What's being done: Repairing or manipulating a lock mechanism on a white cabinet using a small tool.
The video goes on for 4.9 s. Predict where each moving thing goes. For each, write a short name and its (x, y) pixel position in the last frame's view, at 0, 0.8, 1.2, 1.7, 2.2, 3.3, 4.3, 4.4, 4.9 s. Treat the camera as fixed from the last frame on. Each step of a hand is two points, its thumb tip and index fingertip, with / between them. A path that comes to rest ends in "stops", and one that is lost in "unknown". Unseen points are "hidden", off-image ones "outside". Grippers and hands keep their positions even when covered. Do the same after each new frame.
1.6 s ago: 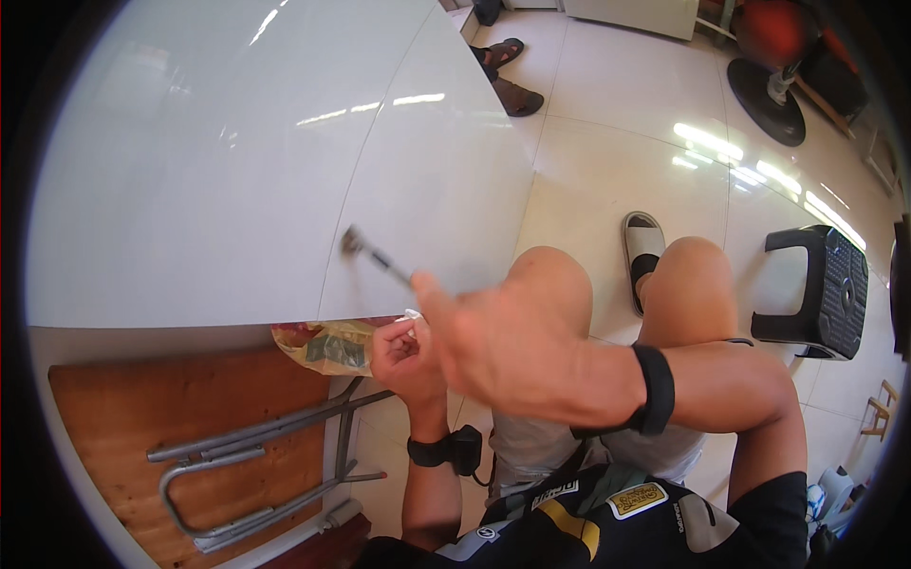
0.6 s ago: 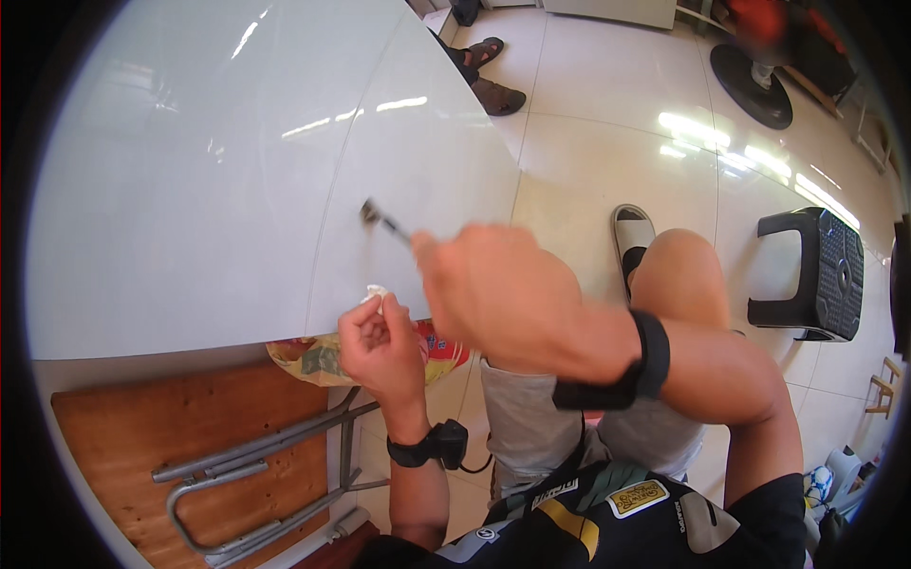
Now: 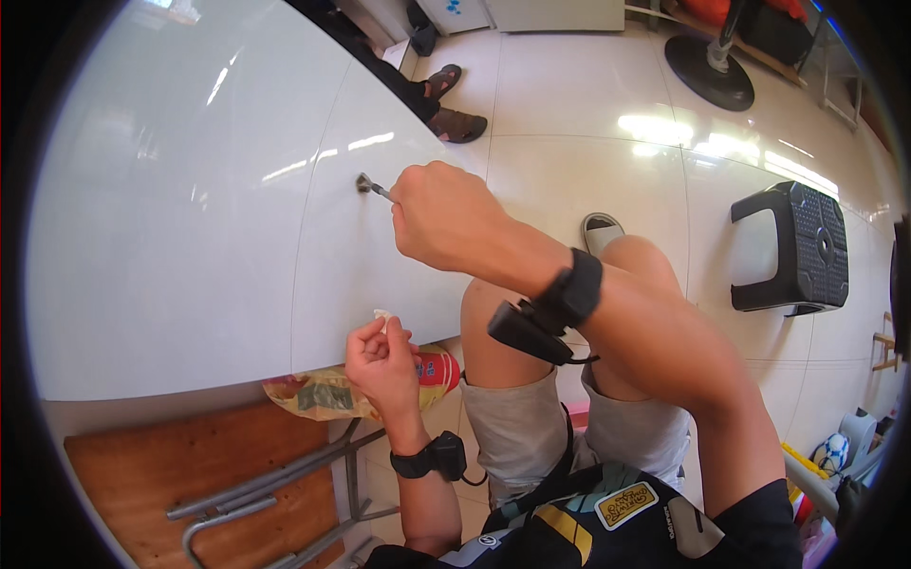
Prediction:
small gray brush: (379, 189) (397, 112) (424, 108) (396, 140) (363, 262) (380, 296) (364, 241) (360, 245) (357, 239)
crumpled white tissue: (383, 317) (358, 163) (373, 233) (393, 311) (412, 373) hidden (365, 200) hidden hidden
left hand: (393, 322)/(383, 324) (364, 172)/(358, 165) (378, 110)/(371, 103) (429, 221)/(422, 219) (418, 370)/(411, 381) (400, 348)/(390, 347) (430, 282)/(419, 270) (431, 280)/(418, 269) (397, 293)/(392, 292)
right hand: (415, 223)/(422, 221) (420, 134)/(424, 145) (442, 128)/(445, 134) (428, 154)/(433, 164) (415, 307)/(428, 307) (415, 312)/(430, 320) (400, 286)/(409, 282) (403, 283)/(412, 282) (398, 267)/(405, 264)

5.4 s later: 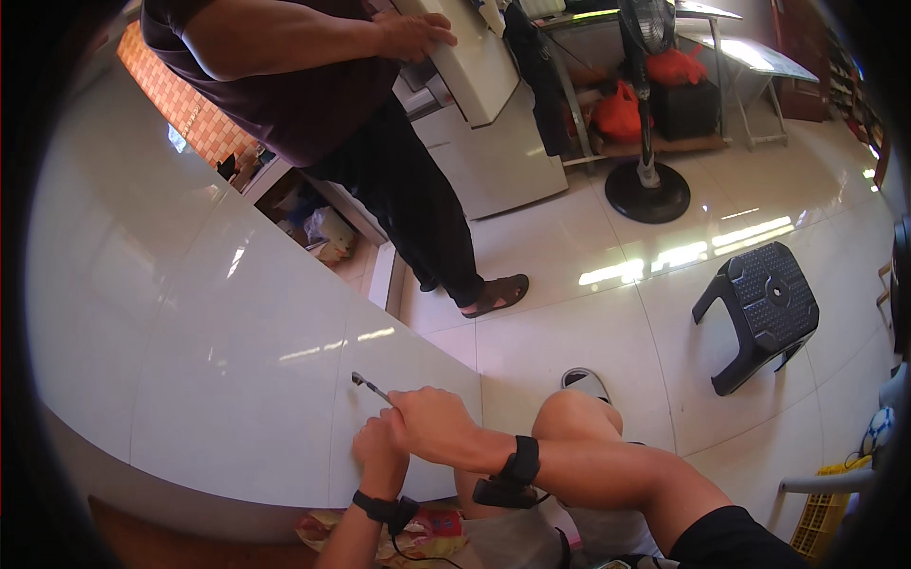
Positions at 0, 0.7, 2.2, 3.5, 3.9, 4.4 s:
small gray brush: (373, 388) (411, 334) (357, 413) (392, 365) (412, 337) (398, 391)
left hand: (395, 424)/(391, 430) (411, 356)/(410, 359) (354, 483)/(351, 477) (338, 330)/(337, 332) (360, 300)/(361, 303) (402, 523)/(404, 519)
right hand: (399, 414)/(406, 415) (431, 354)/(434, 357) (391, 436)/(392, 430) (410, 391)/(419, 397) (428, 362)/(438, 370) (433, 415)/(438, 416)

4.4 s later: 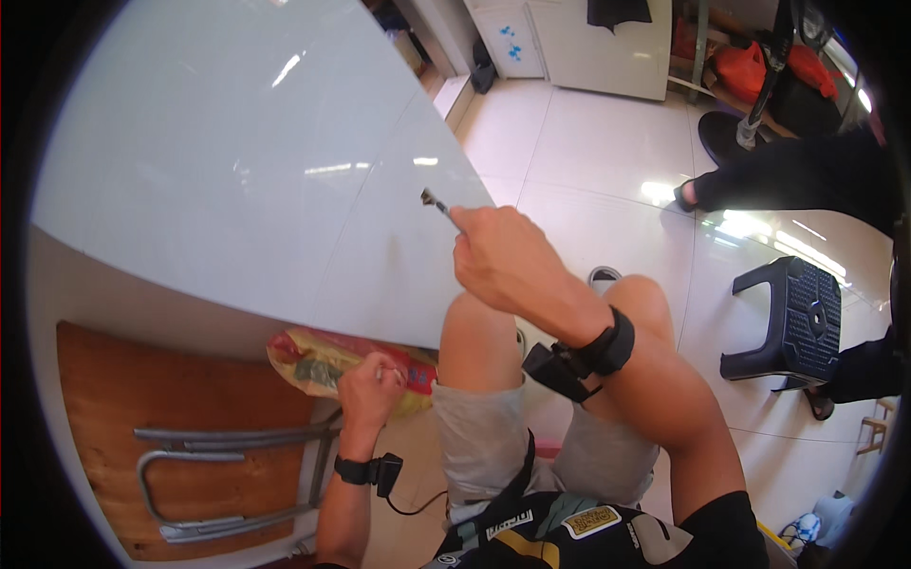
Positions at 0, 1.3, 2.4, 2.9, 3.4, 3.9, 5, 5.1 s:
small gray brush: (441, 206) (448, 306) (425, 314) (413, 309) (427, 299) (435, 277) (410, 299) (423, 296)
crumpled white tissue: hidden (417, 263) (396, 283) (382, 281) (385, 279) (373, 277) (386, 280) (389, 280)
left hand: (384, 367)/(387, 363) (425, 267)/(428, 264) (404, 280)/(404, 275) (396, 275)/(396, 272) (378, 269)/(376, 266) (363, 270)/(359, 268) (377, 268)/(373, 265) (379, 268)/(375, 265)
right hand: (472, 245)/(475, 250) (467, 312)/(475, 316) (441, 332)/(441, 334) (433, 333)/(430, 330) (448, 318)/(447, 315) (451, 302)/(450, 298) (428, 337)/(425, 324) (434, 337)/(432, 324)

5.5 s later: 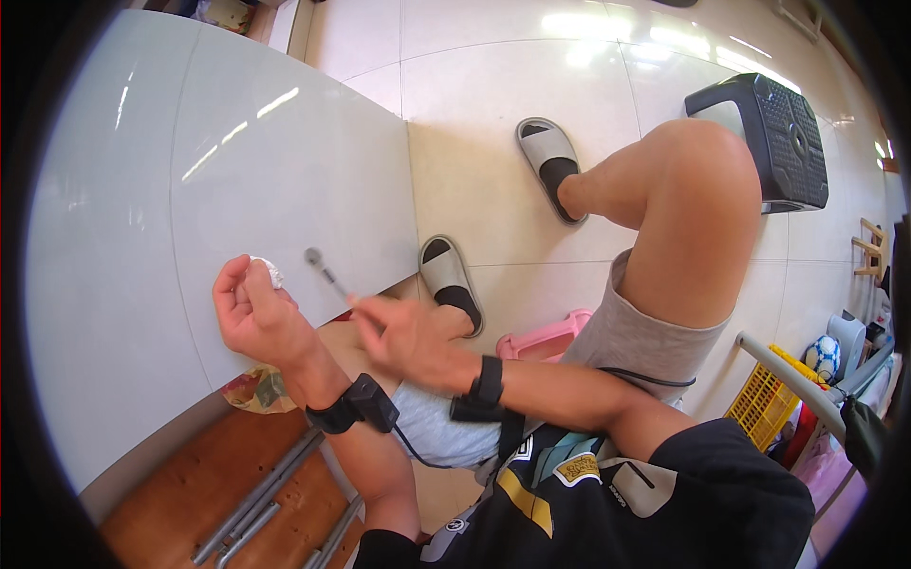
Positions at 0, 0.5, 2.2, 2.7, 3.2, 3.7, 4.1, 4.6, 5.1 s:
small gray brush: (330, 277) (348, 263) (360, 268) (368, 264) (392, 250) (369, 266) (384, 252) (416, 220) (350, 240)
crumpled white tissue: (269, 270) hidden (284, 255) hidden hidden hidden hidden hidden (298, 242)
right hand: (365, 308)/(358, 292) (365, 309)/(358, 294) (376, 306)/(372, 293) (388, 287)/(385, 277) (405, 274)/(403, 265) (386, 294)/(383, 280) (398, 280)/(396, 268) (427, 246)/(425, 238) (381, 267)/(373, 259)

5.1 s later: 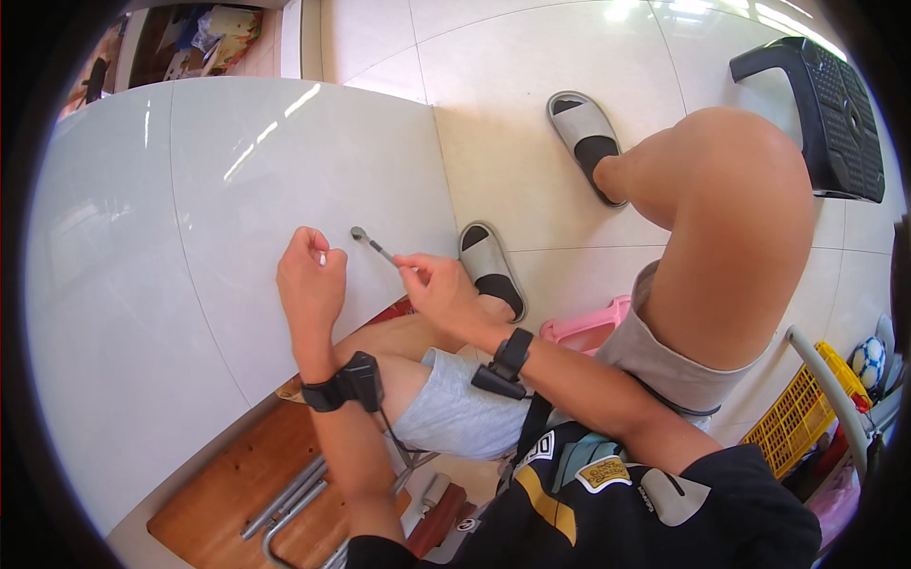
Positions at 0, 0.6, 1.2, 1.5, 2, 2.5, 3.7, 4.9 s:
small gray brush: (376, 246) (363, 251) (364, 303) (356, 289) (346, 264) (333, 150) (341, 215) (292, 174)
crumpled white tissue: (322, 257) (326, 263) (328, 262) (324, 263) (320, 264) (315, 258) (310, 265) (283, 278)
left hand: (330, 254)/(322, 255) (329, 258)/(319, 267) (332, 256)/(325, 264) (329, 257)/(320, 266) (324, 260)/(313, 272) (317, 257)/(304, 263) (311, 262)/(296, 272) (280, 273)/(275, 296)
right hand: (407, 271)/(400, 262) (393, 277)/(388, 267) (380, 316)/(371, 303) (375, 303)/(372, 293) (374, 293)/(370, 281) (355, 166)/(356, 166) (356, 259)/(355, 236) (321, 200)/(317, 183)

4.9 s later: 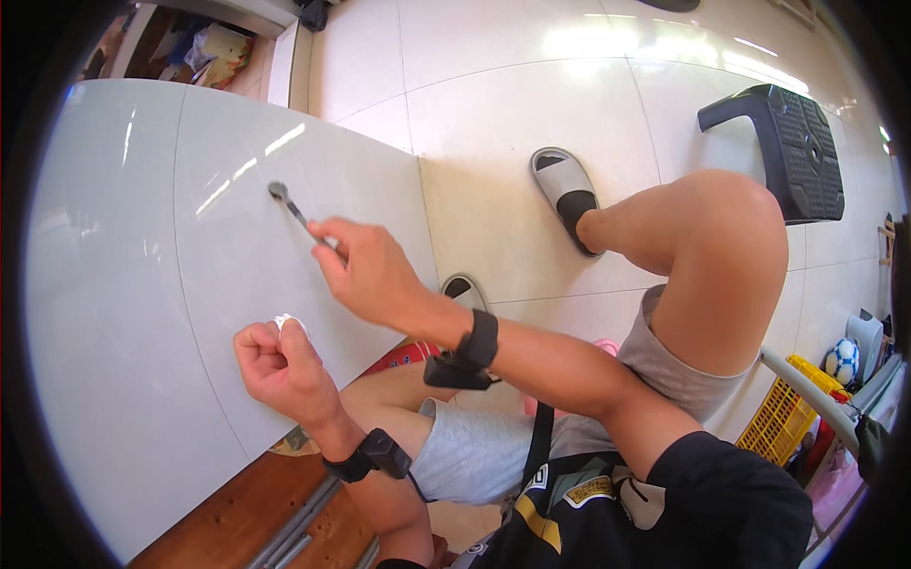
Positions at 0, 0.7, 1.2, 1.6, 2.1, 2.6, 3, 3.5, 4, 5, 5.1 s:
small gray brush: (296, 212) (352, 177) (305, 173) (312, 157) (315, 144) (328, 224) (314, 249) (272, 260) (362, 318) (395, 348) (376, 341)
crumpled white tissue: (286, 323) (293, 313) (299, 319) (296, 318) (305, 312) (300, 314) (286, 322) (278, 330) (413, 355) hidden hidden
left hand: (283, 317)/(277, 342) (296, 314)/(287, 331) (302, 314)/(294, 337) (300, 312)/(292, 334) (313, 305)/(301, 327) (303, 307)/(294, 330) (288, 313)/(282, 337) (286, 319)/(281, 343) (410, 323)/(398, 336) (472, 338)/(454, 348) (462, 335)/(443, 349)
right hand: (326, 244)/(320, 225) (366, 198)/(367, 190) (325, 203)/(321, 182) (334, 181)/(331, 164) (343, 174)/(337, 152) (351, 270)/(346, 238) (344, 298)/(337, 260) (321, 314)/(304, 277) (405, 362)/(392, 332) (441, 362)/(423, 340) (438, 350)/(412, 351)

